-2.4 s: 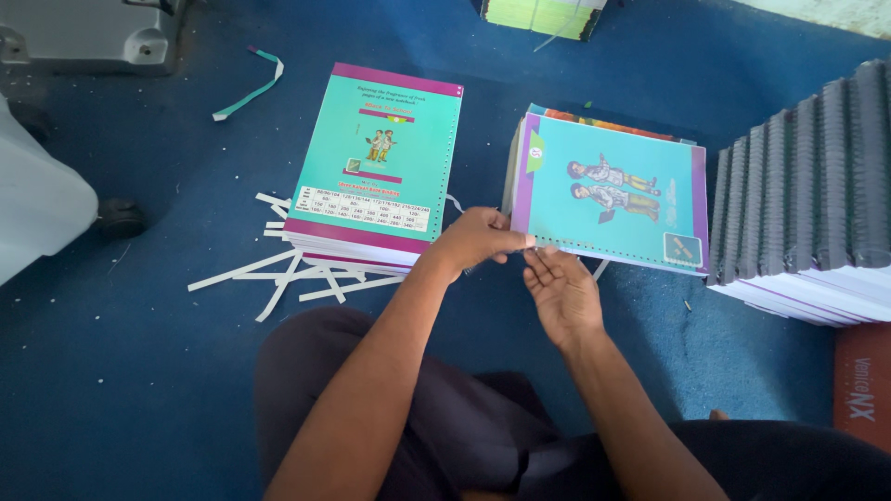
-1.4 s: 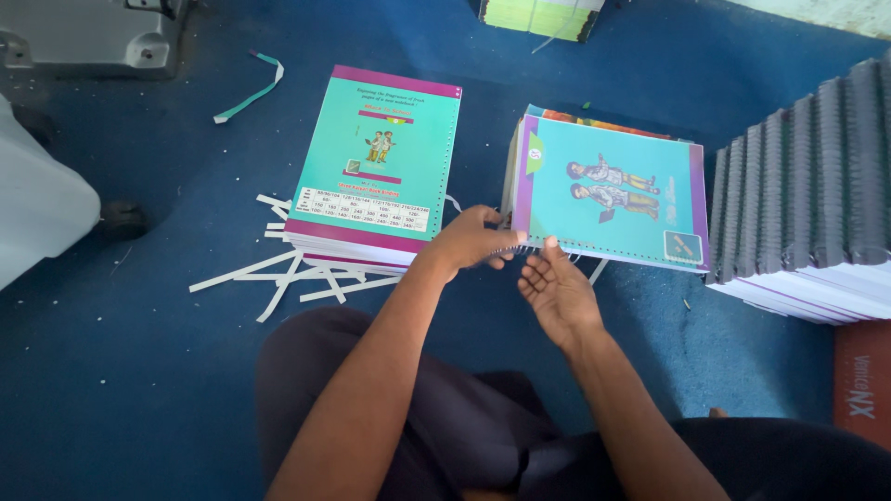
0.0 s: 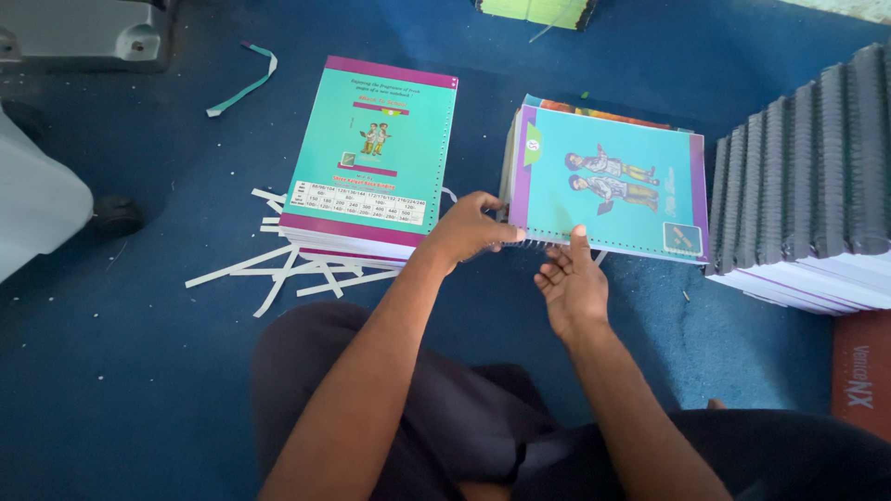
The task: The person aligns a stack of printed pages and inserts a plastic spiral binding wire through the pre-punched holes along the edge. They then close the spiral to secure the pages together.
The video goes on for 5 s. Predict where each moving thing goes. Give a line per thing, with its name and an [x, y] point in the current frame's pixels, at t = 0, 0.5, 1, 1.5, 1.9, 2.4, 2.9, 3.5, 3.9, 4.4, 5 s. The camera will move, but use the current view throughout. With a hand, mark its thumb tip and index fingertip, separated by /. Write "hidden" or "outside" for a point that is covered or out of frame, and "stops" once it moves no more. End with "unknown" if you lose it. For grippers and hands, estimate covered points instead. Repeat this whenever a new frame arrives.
left hand: [519, 237]/[499, 208] [519, 222]/[503, 219] [519, 221]/[502, 223] [518, 240]/[498, 210] [526, 234]/[502, 213] [523, 230]/[506, 214] [522, 246]/[504, 243] [525, 240]/[502, 219] [522, 223]/[504, 217] stops
right hand: [582, 230]/[558, 246] [573, 235]/[554, 234] [546, 241]/[542, 231] [553, 230]/[539, 240] [551, 239]/[550, 228] [566, 236]/[545, 234] [561, 229]/[538, 248] [587, 234]/[560, 239] [589, 232]/[562, 237] [585, 230]/[559, 238] [584, 227]/[562, 244]

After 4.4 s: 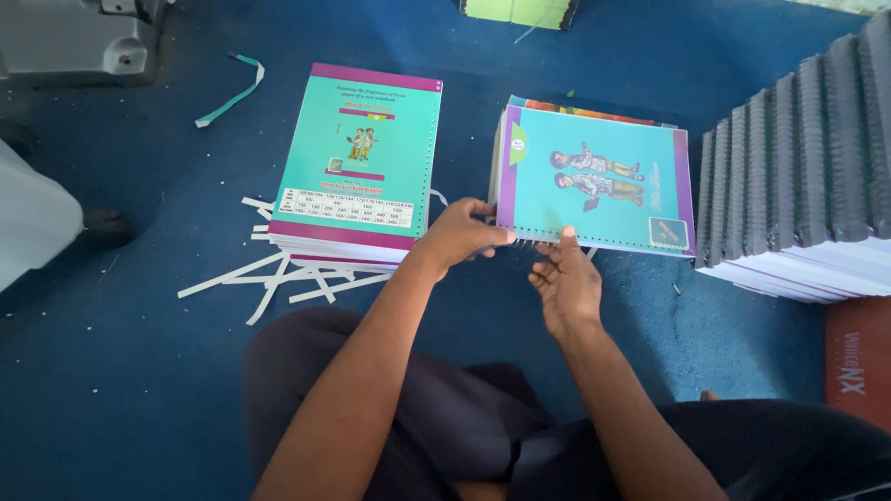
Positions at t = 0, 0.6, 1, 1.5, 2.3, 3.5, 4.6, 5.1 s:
left hand: [511, 237]/[494, 214] [511, 235]/[494, 216] [511, 224]/[498, 218] [511, 234]/[492, 213] [509, 230]/[490, 214] [496, 210]/[473, 190] [500, 214]/[505, 218] [513, 228]/[499, 224]
right hand: [572, 230]/[548, 238] [572, 228]/[551, 244] [566, 237]/[553, 227] [569, 225]/[546, 236] [550, 232]/[535, 234] [554, 229]/[541, 244] [573, 231]/[556, 236] [580, 231]/[552, 235]

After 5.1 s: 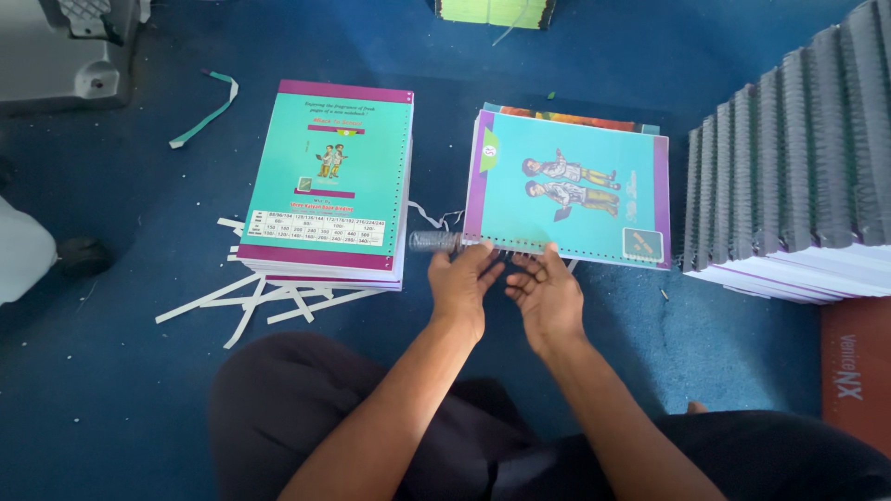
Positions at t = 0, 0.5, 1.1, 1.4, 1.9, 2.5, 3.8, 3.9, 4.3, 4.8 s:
left hand: [484, 245]/[472, 240] [484, 232]/[486, 240] [479, 239]/[473, 241] [477, 230]/[478, 245] [480, 244]/[468, 239] [474, 244]/[467, 237] [472, 231]/[473, 238] [474, 232]/[469, 238] [478, 241]/[470, 236] [483, 234]/[468, 237]
right hand: [553, 245]/[526, 249] [543, 247]/[525, 249] [548, 242]/[523, 248] [525, 256]/[532, 236] [533, 246]/[523, 240] [523, 244]/[522, 246] [553, 243]/[530, 248] [554, 240]/[527, 252] [558, 240]/[529, 252] [557, 248]/[535, 244]

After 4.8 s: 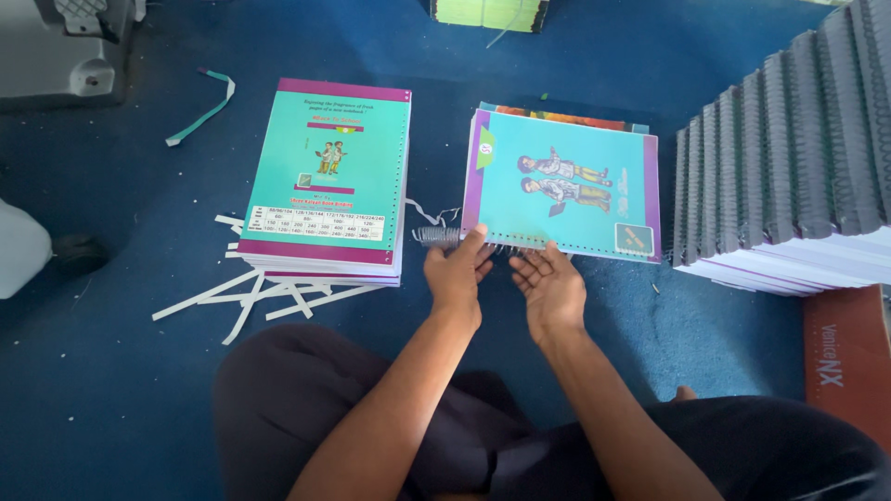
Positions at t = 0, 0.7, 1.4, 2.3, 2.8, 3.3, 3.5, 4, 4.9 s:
left hand: [481, 229]/[466, 232] [480, 228]/[467, 233] [479, 233]/[465, 234] [483, 228]/[480, 243] [482, 237]/[484, 237] [480, 233]/[484, 235] [484, 240]/[487, 237] [483, 226]/[485, 244] [479, 230]/[484, 231]
right hand: [553, 242]/[532, 240] [552, 236]/[530, 252] [539, 243]/[526, 234] [521, 251]/[521, 234] [530, 238]/[523, 247] [525, 241]/[524, 236] [531, 237]/[525, 244] [556, 240]/[535, 238] [561, 237]/[537, 242]

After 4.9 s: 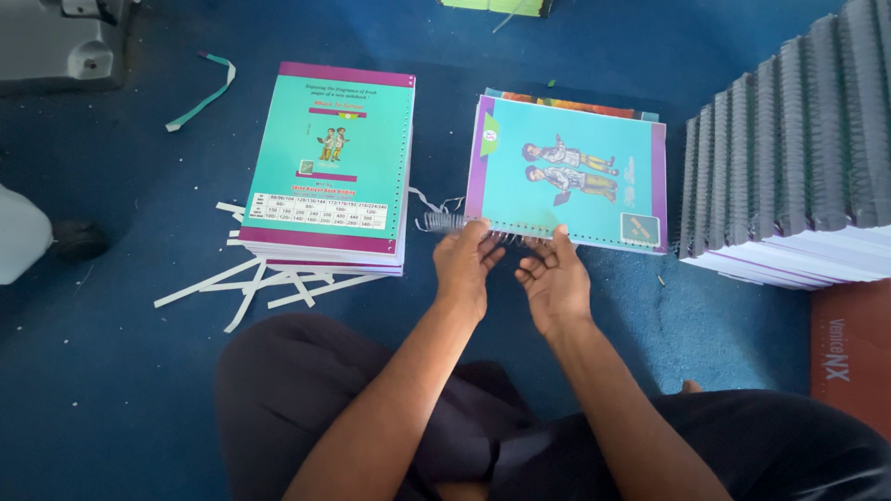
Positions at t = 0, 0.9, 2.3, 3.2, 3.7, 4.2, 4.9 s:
left hand: [482, 221]/[487, 222] [485, 230]/[479, 223] [465, 228]/[463, 221] [499, 231]/[488, 225] [473, 223]/[472, 222] [466, 225]/[460, 222] [470, 219]/[466, 222]
right hand: [565, 228]/[541, 234] [552, 228]/[538, 229] [530, 231]/[525, 236] [539, 228]/[524, 239] [569, 230]/[541, 239] stops

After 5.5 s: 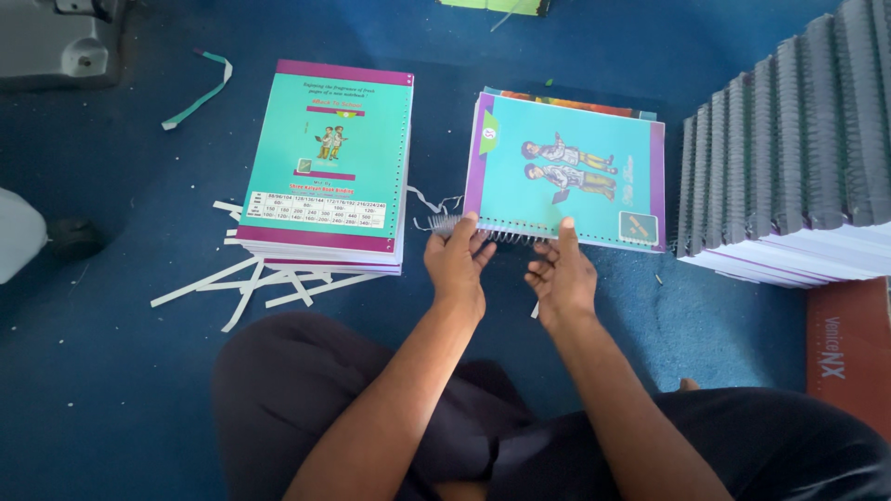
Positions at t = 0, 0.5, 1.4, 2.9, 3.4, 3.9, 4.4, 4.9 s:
left hand: [470, 217]/[467, 220] [477, 212]/[469, 217] [491, 219]/[495, 221] [491, 211]/[490, 226] [480, 209]/[481, 215] [477, 218]/[473, 217] [485, 212]/[480, 217] [483, 211]/[479, 219]
right hand: [570, 221]/[547, 241] [535, 243]/[542, 223] [539, 225]/[538, 228] [559, 235]/[539, 235] [568, 230]/[545, 243] [571, 224]/[547, 245] [533, 244]/[543, 220] [532, 241]/[542, 220]

